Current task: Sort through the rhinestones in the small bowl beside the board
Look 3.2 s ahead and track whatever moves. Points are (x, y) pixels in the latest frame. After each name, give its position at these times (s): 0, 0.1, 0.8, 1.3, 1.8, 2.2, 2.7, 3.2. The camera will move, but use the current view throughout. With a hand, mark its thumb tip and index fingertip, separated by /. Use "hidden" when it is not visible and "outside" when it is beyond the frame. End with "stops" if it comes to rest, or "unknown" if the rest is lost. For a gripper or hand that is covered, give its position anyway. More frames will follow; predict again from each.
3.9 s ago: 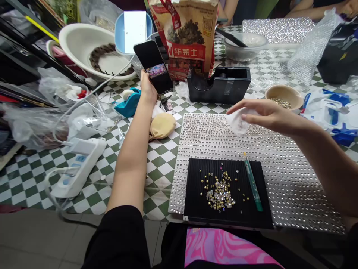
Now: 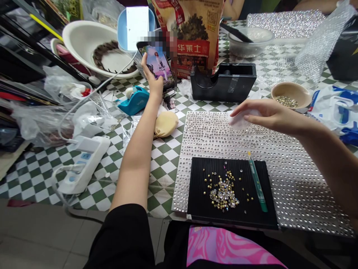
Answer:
white wet wipe: (241, 120) (240, 119) (241, 119) (239, 116) (241, 111) (243, 102) (248, 103) (280, 95)
left hand: (160, 78)/(159, 70) (161, 75)/(158, 72) (161, 78)/(147, 54) (162, 78)/(146, 53) (165, 74)/(149, 52) (164, 76)/(148, 52) (158, 79)/(147, 53) (162, 81)/(146, 50)
right hand: (242, 119)/(231, 118) (242, 119)/(232, 118) (241, 119)/(231, 118) (242, 118)/(230, 110) (242, 116)/(231, 110) (242, 112)/(236, 115) (246, 110)/(249, 112) (259, 100)/(275, 111)

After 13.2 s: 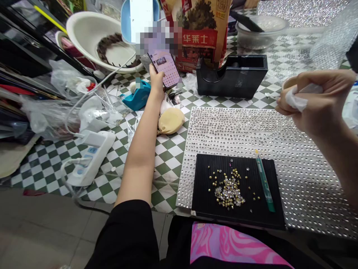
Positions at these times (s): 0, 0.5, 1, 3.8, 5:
white wet wipe: (295, 98) (291, 97) (290, 97) (264, 97) (276, 100)
right hand: (283, 99)/(317, 100) (269, 96)/(306, 98) (271, 98)/(299, 100) (258, 103)/(256, 89) (263, 98)/(257, 95)

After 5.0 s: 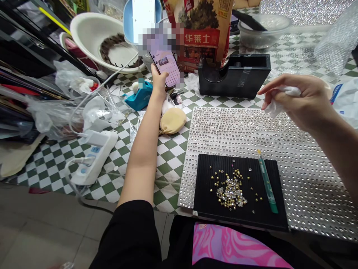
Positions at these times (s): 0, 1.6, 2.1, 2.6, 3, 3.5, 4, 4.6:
white wet wipe: (280, 99) (280, 98) (273, 104) (275, 104) (276, 103) (277, 102) (276, 102) (280, 103)
right hand: (266, 98)/(259, 95) (268, 99)/(263, 99) (264, 103)/(259, 105) (264, 104)/(259, 105) (266, 102)/(260, 103) (266, 102)/(261, 102) (267, 102)/(261, 103) (269, 107)/(260, 105)

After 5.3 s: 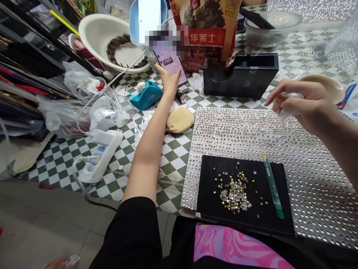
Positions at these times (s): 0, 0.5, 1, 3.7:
right hand: (278, 109)/(267, 106) (277, 108)/(267, 106) (276, 108)/(266, 107) (270, 110)/(263, 112)

